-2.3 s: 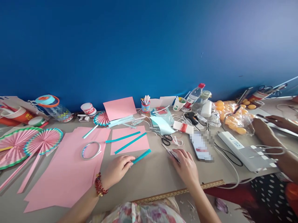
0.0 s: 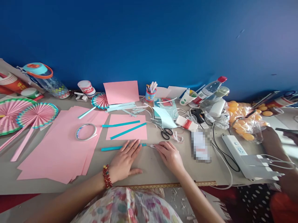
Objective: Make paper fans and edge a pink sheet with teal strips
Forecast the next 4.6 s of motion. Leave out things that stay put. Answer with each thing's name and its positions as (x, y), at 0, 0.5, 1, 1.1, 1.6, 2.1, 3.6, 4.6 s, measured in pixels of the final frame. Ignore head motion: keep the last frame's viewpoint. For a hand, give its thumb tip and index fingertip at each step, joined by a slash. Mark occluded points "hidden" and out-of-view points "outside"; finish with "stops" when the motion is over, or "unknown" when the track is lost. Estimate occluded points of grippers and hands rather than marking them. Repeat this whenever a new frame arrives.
craft knife: (156, 147) (156, 147) (155, 147) (154, 147) (155, 149) (152, 149) (147, 150) (143, 151)
right hand: (160, 149)/(154, 146) (160, 149)/(154, 146) (159, 149)/(153, 147) (159, 150)/(153, 147) (157, 151)/(151, 148) (155, 151)/(149, 148) (148, 151)/(142, 149) (143, 152)/(137, 149)

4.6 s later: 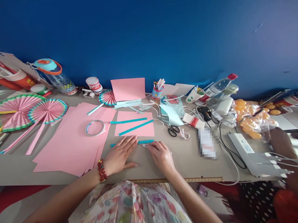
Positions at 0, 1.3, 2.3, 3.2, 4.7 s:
teal paper strip: (132, 143) (134, 143) (140, 140) hidden (140, 140)
craft knife: (152, 147) (146, 148) (148, 145) (145, 147) (140, 147)
right hand: (152, 148)/(146, 146) (147, 148)/(142, 146) (148, 147)/(143, 144) (144, 147)/(139, 145) (137, 146)/(134, 146)

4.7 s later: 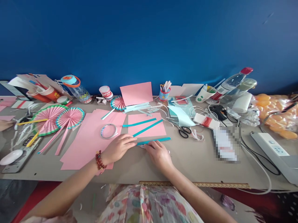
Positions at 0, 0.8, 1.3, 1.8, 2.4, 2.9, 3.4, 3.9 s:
craft knife: (151, 148) (150, 148) (151, 149) (149, 149) (149, 151) (146, 158) (151, 162) (151, 162)
teal paper offcut: hidden hidden hidden hidden hidden hidden (151, 139) (139, 134)
left hand: (129, 146)/(139, 144) (132, 145)/(140, 145) (132, 144)/(140, 146) (133, 144)/(139, 146) (133, 144)/(140, 147) (133, 145)/(138, 146) (140, 149)/(145, 149) (137, 129)/(138, 134)
right hand: (148, 148)/(144, 147) (148, 148)/(145, 148) (148, 149)/(144, 148) (146, 149)/(143, 149) (146, 150)/(142, 150) (149, 158)/(144, 158) (160, 149)/(155, 146) (161, 148)/(157, 150)

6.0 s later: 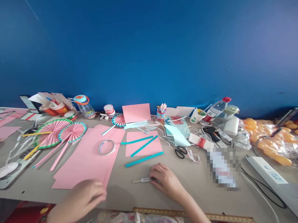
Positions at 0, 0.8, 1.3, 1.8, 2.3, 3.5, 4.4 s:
teal paper strip: (144, 159) (143, 166) (144, 166) (142, 166) (141, 165) (140, 162) (144, 168)
craft knife: (146, 180) (161, 170) (167, 170) (171, 167) (175, 170) (173, 169) (178, 163)
left hand: (107, 188)/(108, 192) (134, 161)/(135, 164) (137, 165)/(139, 168) (136, 166)/(138, 169) (148, 167)/(150, 167) (148, 163)/(148, 166) (146, 175)/(151, 180)
right hand: (153, 181)/(151, 179) (164, 170)/(162, 170) (168, 171)/(165, 171) (172, 169)/(171, 167) (177, 172)/(173, 170) (173, 170)/(168, 168) (179, 165)/(176, 162)

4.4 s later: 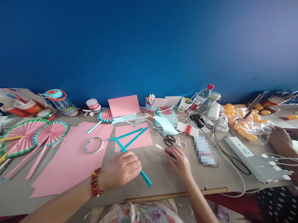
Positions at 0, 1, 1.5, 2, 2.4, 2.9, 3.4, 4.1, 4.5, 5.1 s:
craft knife: (167, 152) (163, 153) (161, 161) (163, 162) (162, 163) (163, 163) (162, 163) (160, 165) (159, 165) (157, 167)
left hand: (136, 168)/(141, 172) (129, 154)/(133, 158) (139, 159)/(141, 160) (140, 159)/(142, 160) (140, 159)/(141, 160) (149, 186)/(150, 157) (149, 186)/(150, 158) (149, 186)/(150, 157) (141, 185)/(143, 157) unknown
right hand: (168, 153)/(165, 151) (164, 154)/(161, 153) (164, 161)/(160, 160) (164, 162)/(160, 161) (163, 162)/(159, 161) (163, 163)/(158, 161) (162, 164)/(157, 162) (159, 165)/(154, 164) (157, 165)/(152, 163) (154, 166)/(149, 164)

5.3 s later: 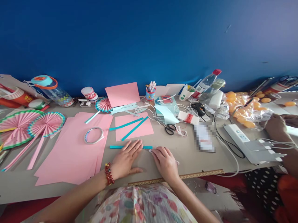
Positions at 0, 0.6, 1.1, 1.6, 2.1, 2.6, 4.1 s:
teal paper strip: (131, 147) (131, 147) (131, 148) (134, 144) (135, 144) (130, 144) (125, 99)
craft knife: (157, 154) (156, 153) (155, 153) (157, 149) (158, 148) (167, 140) (181, 146)
left hand: (144, 171)/(145, 145) (144, 171)/(144, 145) (138, 169)/(139, 144) (143, 166)/(141, 140) (143, 164)/(142, 141) (130, 141)/(132, 142) (131, 142)/(140, 139)
right hand: (155, 153)/(151, 151) (153, 153)/(148, 152) (153, 153)/(149, 151) (155, 148)/(151, 148) (156, 148)/(152, 147) (168, 142)/(166, 141) (155, 146)/(151, 141)

